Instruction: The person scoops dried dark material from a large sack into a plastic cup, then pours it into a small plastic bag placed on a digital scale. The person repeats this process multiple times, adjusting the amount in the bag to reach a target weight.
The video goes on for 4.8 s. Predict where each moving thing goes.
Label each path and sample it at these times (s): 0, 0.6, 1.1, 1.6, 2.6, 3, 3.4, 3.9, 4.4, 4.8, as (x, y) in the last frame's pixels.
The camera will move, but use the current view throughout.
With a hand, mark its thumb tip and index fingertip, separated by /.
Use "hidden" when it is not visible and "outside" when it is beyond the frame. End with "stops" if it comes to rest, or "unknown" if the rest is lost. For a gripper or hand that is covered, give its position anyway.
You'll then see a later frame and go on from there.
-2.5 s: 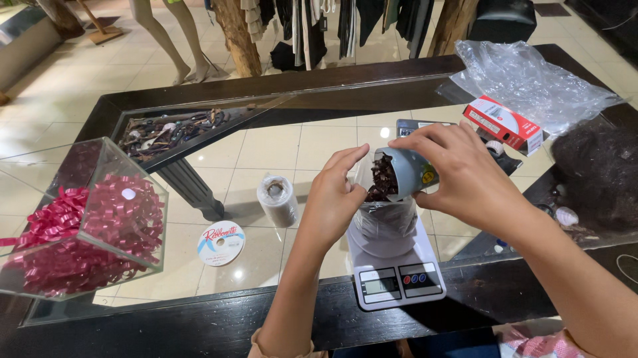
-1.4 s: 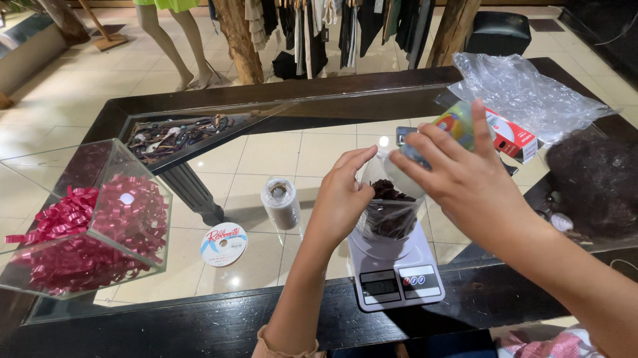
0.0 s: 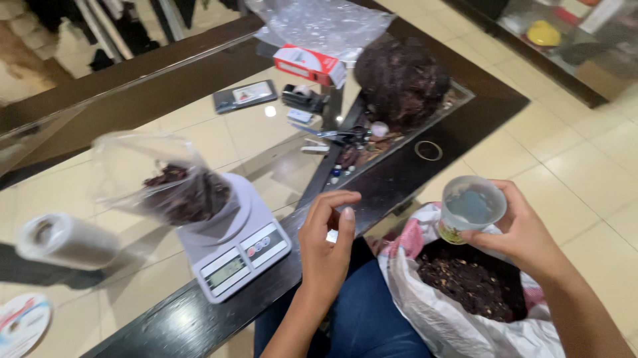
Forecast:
translucent plastic cup: (469, 209) (473, 258) (469, 255) (434, 271) (445, 285) (461, 273) (479, 271) (491, 247) (387, 172) (187, 132)
left hand: (346, 209)/(358, 201) (429, 250)/(431, 238) (410, 271)/(417, 235) (404, 269)/(419, 236) (400, 271)/(419, 234) (401, 272)/(418, 235) (417, 261)/(422, 234) (401, 238)/(407, 217) (264, 213)/(273, 205) (67, 187)/(76, 168)
right hand: (464, 235)/(479, 189) (465, 276)/(475, 244) (471, 269)/(457, 245) (438, 290)/(428, 257) (453, 306)/(426, 277) (457, 297)/(456, 260) (468, 291)/(479, 257) (477, 271)/(504, 231) (390, 211)/(407, 143) (243, 169)/(237, 98)

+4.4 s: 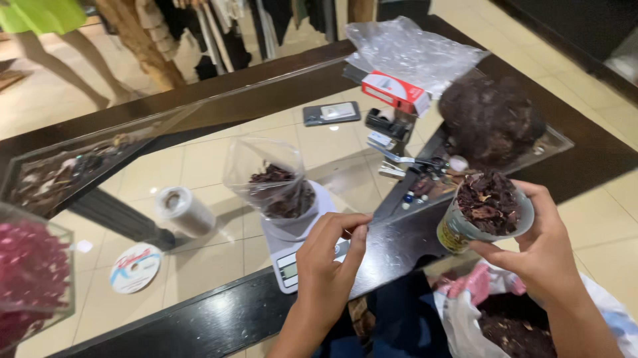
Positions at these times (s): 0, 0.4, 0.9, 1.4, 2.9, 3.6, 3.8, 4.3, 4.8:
translucent plastic cup: (480, 213) (323, 151) (263, 137) (257, 146) (282, 133) (351, 174) (333, 185) stops
left hand: (362, 227)/(370, 222) (219, 176)/(227, 163) (221, 168)/(245, 144) (225, 168)/(248, 136) (217, 149)/(229, 133) (179, 170)/(198, 163) (173, 171)/(190, 161) (196, 189)/(222, 180) (215, 164)/(211, 170)
right hand: (470, 251)/(499, 188) (344, 185)/(351, 124) (299, 165)/(276, 115) (299, 170)/(264, 126) (313, 159)/(301, 112) (361, 193)/(371, 154) (363, 166)/(375, 123) (312, 162)/(294, 164) (306, 143)/(304, 139)

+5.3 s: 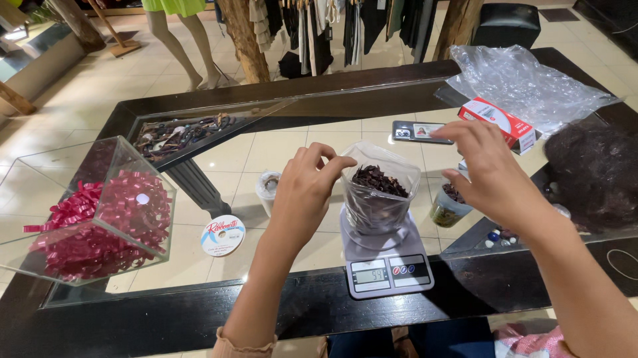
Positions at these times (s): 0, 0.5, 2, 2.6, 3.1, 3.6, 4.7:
translucent plastic cup: (451, 204) (457, 199) (407, 148) (404, 133) (420, 129) (478, 157) outside
left hand: (316, 178)/(347, 162) (334, 180)/(344, 167) (333, 186)/(356, 173) (341, 184)/(350, 179) (326, 184)/(344, 166) (324, 189)/(338, 174) outside
right hand: (447, 175)/(436, 144) (444, 217)/(477, 177) (424, 173)/(400, 123) (439, 149)/(382, 129) (432, 150)/(391, 122) (467, 181)/(471, 136) outside

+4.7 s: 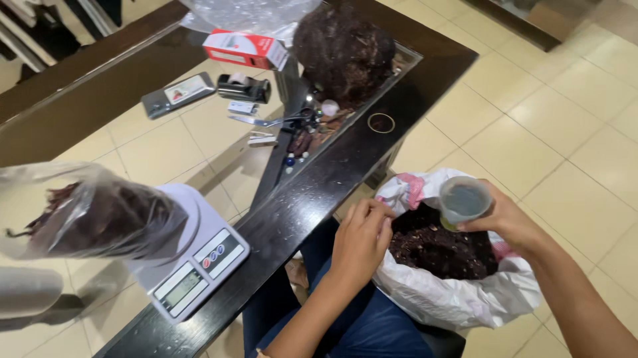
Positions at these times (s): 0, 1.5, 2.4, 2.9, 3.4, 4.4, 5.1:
translucent plastic cup: (463, 203) (415, 248) (442, 206) (289, 145) outside outside outside
small clear plastic bag of dried petals: (95, 217) (95, 217) (95, 217) (95, 217) (95, 217) (75, 224) (15, 238)
left hand: (386, 221)/(391, 214) (400, 279)/(388, 220) (374, 241)/(365, 209) (210, 254)/(206, 238) outside outside/(13, 168) outside
right hand: (457, 227)/(454, 185) (427, 265)/(404, 238) (437, 236)/(429, 189) (305, 187)/(292, 114) (105, 180)/(56, 99) (99, 173)/outside (86, 142)/outside

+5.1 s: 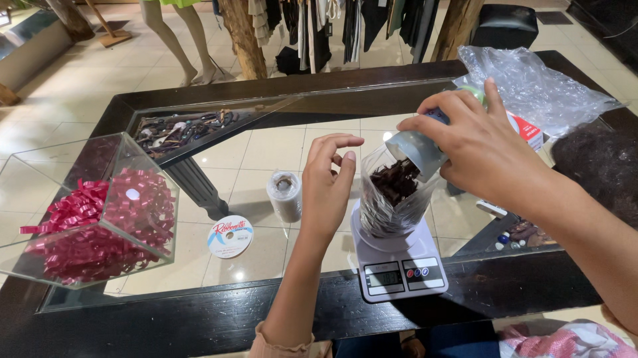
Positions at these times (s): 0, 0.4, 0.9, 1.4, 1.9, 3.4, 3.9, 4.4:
translucent plastic cup: (431, 137) (435, 132) (437, 127) (446, 124) (507, 186) (484, 213) stops
left hand: (350, 156)/(363, 143) (341, 166)/(355, 157) (334, 170)/(347, 161) (334, 172)/(348, 163) (328, 188)/(343, 181) (314, 195)/(364, 165) (348, 161)/(350, 161) (355, 152)/(363, 153)
right hand: (458, 159)/(405, 126) (457, 156)/(415, 112) (460, 152)/(427, 98) (464, 158)/(442, 95) (489, 214)/(498, 158) (479, 170)/(419, 170) (450, 159)/(443, 162) (442, 162)/(438, 158)

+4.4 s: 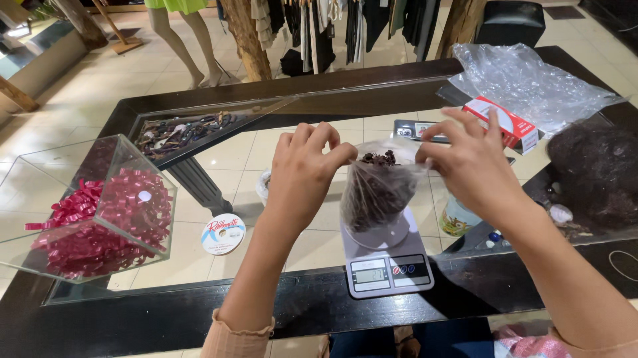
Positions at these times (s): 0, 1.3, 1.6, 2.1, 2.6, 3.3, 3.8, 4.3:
translucent plastic cup: (459, 215) (459, 215) (459, 215) (459, 215) (459, 215) (459, 215) (446, 185) (429, 151)
small clear plastic bag of dried petals: (381, 187) (384, 193) (381, 196) (379, 203) (385, 199) (387, 197) (383, 201) (380, 199)
left hand: (338, 157)/(346, 158) (317, 174)/(333, 172) (344, 187)/(345, 162) (361, 194)/(353, 181) (353, 177)/(350, 169) (372, 205)/(356, 168) (359, 213)/(330, 168) (351, 218)/(320, 176)
right hand: (429, 166)/(425, 162) (448, 165)/(439, 168) (431, 184)/(414, 155) (387, 190)/(396, 176) (390, 173)/(398, 171) (451, 207)/(488, 150) (442, 198)/(471, 154) (420, 165)/(456, 122)

